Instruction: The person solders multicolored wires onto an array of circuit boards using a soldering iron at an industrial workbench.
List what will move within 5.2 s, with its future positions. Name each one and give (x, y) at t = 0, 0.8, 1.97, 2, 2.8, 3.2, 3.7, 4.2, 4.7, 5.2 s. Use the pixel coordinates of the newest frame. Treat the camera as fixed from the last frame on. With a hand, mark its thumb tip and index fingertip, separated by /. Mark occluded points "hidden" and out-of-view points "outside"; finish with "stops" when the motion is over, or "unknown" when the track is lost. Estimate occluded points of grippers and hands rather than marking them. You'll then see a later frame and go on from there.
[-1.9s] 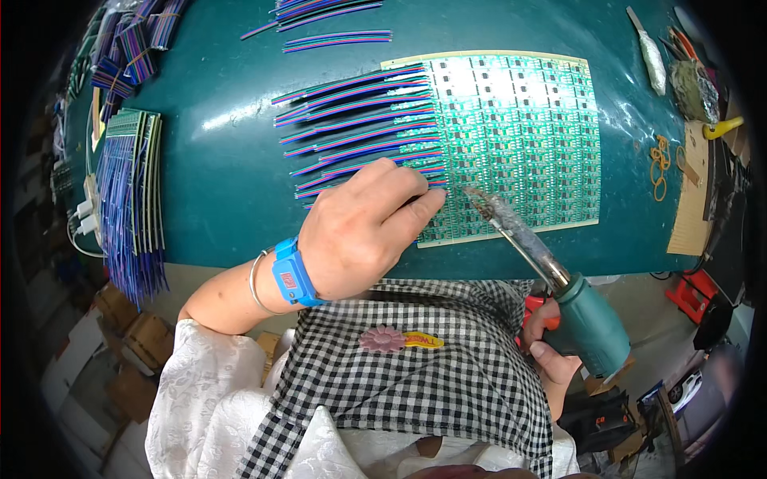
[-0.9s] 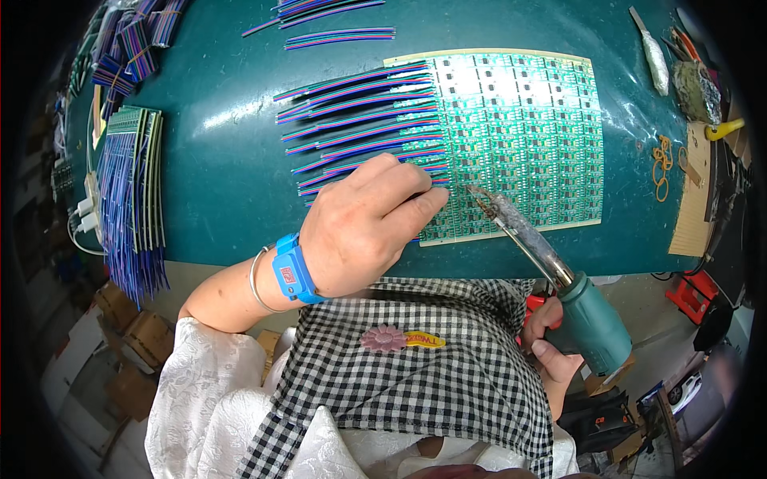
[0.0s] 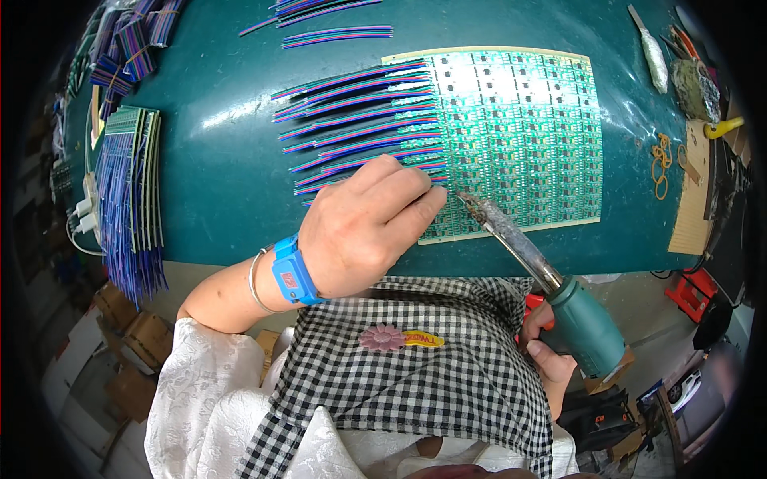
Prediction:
green soldering gun: (567, 296) (593, 284) (607, 270) (608, 271) (566, 298) (563, 295) (573, 301) (556, 303) (566, 303) (571, 304)
multicolored ribbon wire: (338, 38) (338, 38) (373, 36) (383, 38) (404, 204) stops
left hand: (402, 220)/(437, 191) (403, 224)/(436, 193) (364, 39)/(383, 20) (370, 51)/(400, 26) (403, 221)/(441, 206) stops
right hand: (523, 345)/(537, 325) (546, 348)/(557, 293) (558, 334)/(577, 279) (557, 335)/(575, 279) (526, 355)/(539, 304) (521, 348)/(532, 326) (530, 350)/(539, 326) (513, 345)/(527, 319) (527, 347)/(537, 325) (521, 346)/(537, 320)

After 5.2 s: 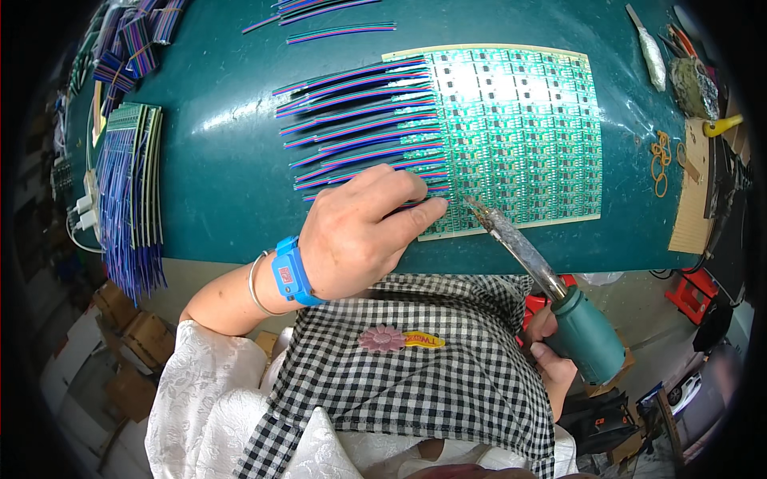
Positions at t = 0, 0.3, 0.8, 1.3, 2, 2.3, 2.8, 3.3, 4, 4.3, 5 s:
green soldering gun: (570, 303) (557, 302) (560, 304) (581, 299) (587, 298) (671, 279) (737, 193) (708, 223) (639, 233) (607, 265) (572, 308)
multicolored ribbon wire: (405, 202) (406, 203) (407, 203) (406, 203) (405, 200) (388, 201) (393, 193) (393, 193) (393, 193) (393, 193) hidden
multicolored ribbon wire: hidden hidden hidden hidden hidden hidden hidden hidden (322, 4) (365, 95) (408, 213)
left hand: (405, 222)/(442, 203) (407, 221)/(444, 202) (406, 223)/(444, 202) (405, 224)/(443, 203) (406, 221)/(443, 202) (402, 217)/(442, 206) (365, 136)/(370, 130) (382, 24)/(373, 16) (362, 14)/(363, 8) (396, 92)/(415, 71) (416, 221)/(457, 214)
right hand: (520, 346)/(537, 320) (517, 339)/(535, 321) (513, 347)/(535, 314) (537, 361)/(552, 303) (540, 353)/(556, 301) (614, 330)/(640, 271) (700, 206)/(712, 185) (656, 254)/(673, 254) (585, 287)/(613, 238) (555, 315)/(585, 260) (532, 354)/(546, 303)

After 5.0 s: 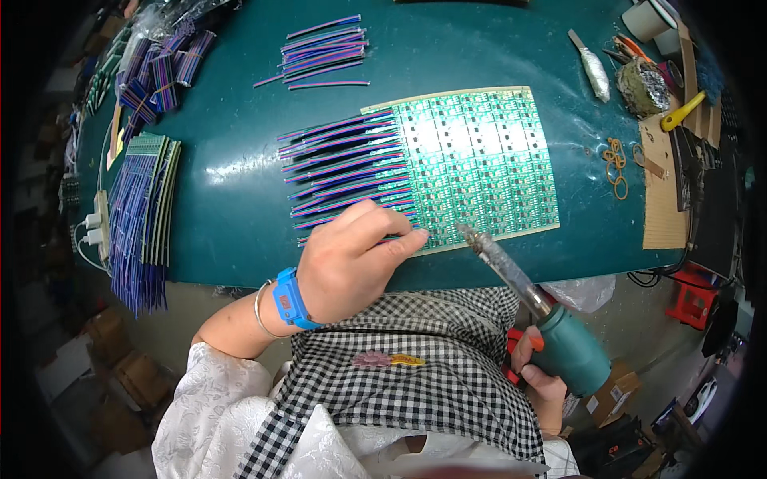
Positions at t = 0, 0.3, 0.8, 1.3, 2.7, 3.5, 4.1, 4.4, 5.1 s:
green soldering gun: (554, 322) (538, 327) (535, 320) (551, 316) (553, 316) (554, 320) (562, 320) (570, 308) (579, 301)
multicolored ribbon wire: (386, 238) (385, 243) (390, 245) (393, 246) (397, 246) (400, 246) (401, 247) (398, 243) (375, 245)
left hand: (394, 248)/(426, 235) (388, 253)/(414, 235) (386, 257)/(415, 237) (385, 262)/(416, 238) (389, 265)/(416, 239) (389, 264)/(415, 240) (391, 272)/(416, 242) (390, 267)/(415, 241) (355, 82)/(347, 74)
right hand: (519, 372)/(527, 322) (505, 368)/(512, 362) (496, 365)/(505, 359) (516, 370)/(521, 332) (519, 373)/(525, 342) (521, 373)/(528, 342) (525, 380)/(535, 328) (533, 370)/(539, 316) (539, 362)/(551, 306)

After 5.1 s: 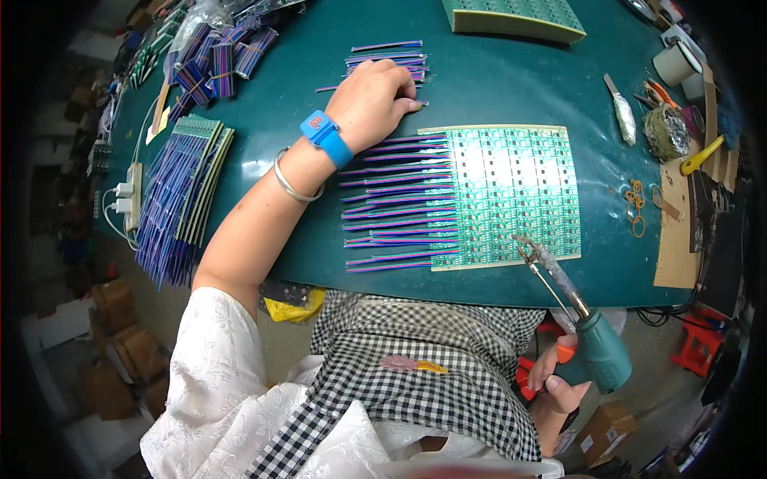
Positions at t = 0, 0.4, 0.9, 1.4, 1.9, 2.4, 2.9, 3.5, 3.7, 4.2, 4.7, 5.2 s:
green soldering gun: (592, 326) (587, 333) (565, 350) (558, 344) (566, 344) (558, 350) (569, 347) (571, 346) (565, 351) (559, 353) (580, 343) (613, 326)
multicolored ribbon wire: (393, 103) (432, 189) (428, 260) (429, 261) (431, 261) (432, 261) (431, 264) (431, 264) (431, 264) (432, 265) (432, 265) (414, 267)
left hand: (412, 100)/(405, 92) (438, 197)/(450, 185) (421, 276)/(455, 259) (422, 277)/(454, 260) (423, 278)/(453, 260) (424, 277)/(453, 260) (422, 278)/(453, 262) (422, 279)/(455, 262) (430, 284)/(454, 262) (427, 281)/(453, 262) (432, 287)/(454, 264) (346, 274)/(363, 268)
right hand: (550, 381)/(566, 329) (547, 387)/(561, 338) (525, 400)/(538, 354) (522, 392)/(532, 365) (525, 394)/(538, 366) (515, 398)/(534, 373) (531, 395)/(544, 362) (526, 400)/(540, 372) (529, 396)/(541, 370) (519, 398)/(535, 373) (539, 398)/(547, 355) (567, 384)/(582, 331)

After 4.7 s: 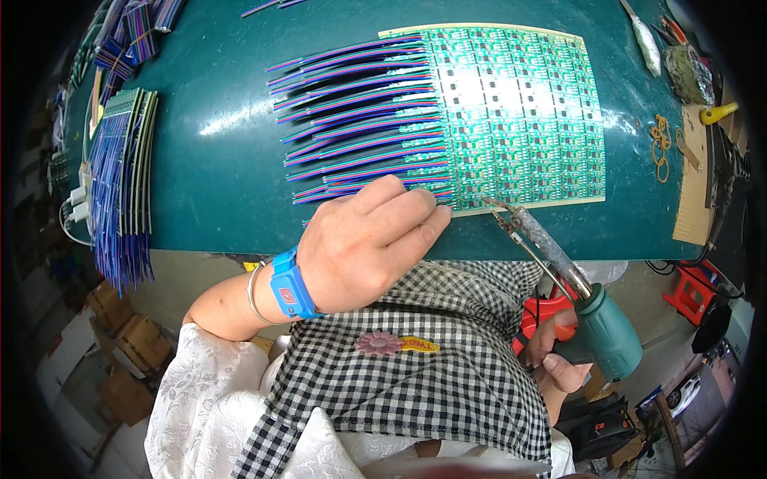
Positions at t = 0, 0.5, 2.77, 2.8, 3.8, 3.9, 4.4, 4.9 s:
green soldering gun: (594, 303) (631, 286) (586, 162) (585, 163) (601, 159) (603, 157) (594, 163) (605, 160)
multicolored ribbon wire: (413, 214) (389, 220) hidden hidden hidden hidden hidden hidden
left hand: (416, 242)/(443, 212) (303, 240)/(322, 230) (430, 71)/(452, 52) (430, 71)/(451, 52) (421, 77)/(455, 53) (419, 78)/(453, 53) (427, 73)/(451, 55) (426, 72)/(450, 54)
right hand: (548, 365)/(556, 313) (578, 349)/(596, 287) (558, 244)/(566, 188) (557, 245)/(566, 188) (569, 245)/(573, 192) (575, 245)/(579, 192) (565, 250)/(572, 192) (581, 240)/(583, 203)

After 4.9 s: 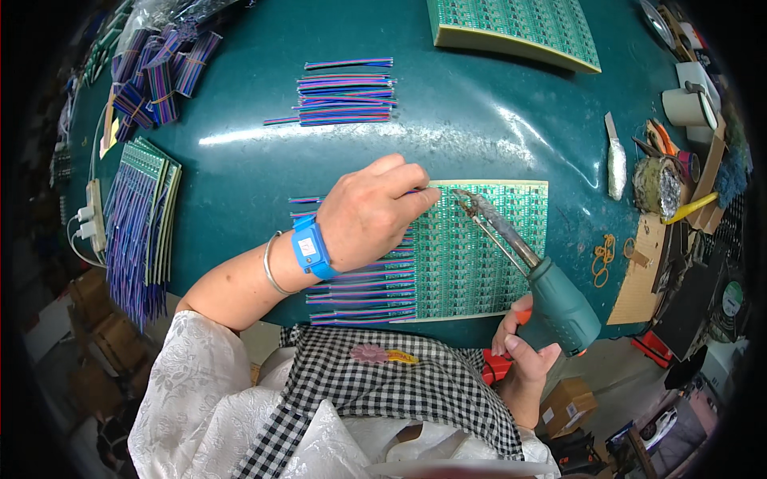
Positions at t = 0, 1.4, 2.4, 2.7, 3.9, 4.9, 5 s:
green soldering gun: (544, 275) (551, 277) (546, 289) (539, 285) (533, 287) (546, 287) (541, 288)
multicolored ribbon wire: (412, 190) (392, 194) hidden hidden hidden hidden hidden
multicolored ribbon wire: hidden (361, 131) (409, 195) (409, 197) (414, 201) stops
left hand: (411, 209)/(432, 195) (366, 131)/(362, 121) (416, 210)/(430, 198) (417, 215)/(431, 202) (403, 219)/(436, 200) (415, 222)/(431, 200) (415, 223)/(431, 201)
right hand: (510, 336)/(519, 307) (509, 342)/(526, 291) (506, 353)/(522, 303) (501, 350)/(513, 301) (495, 349)/(510, 311) (507, 347)/(520, 313) (504, 348)/(518, 311)

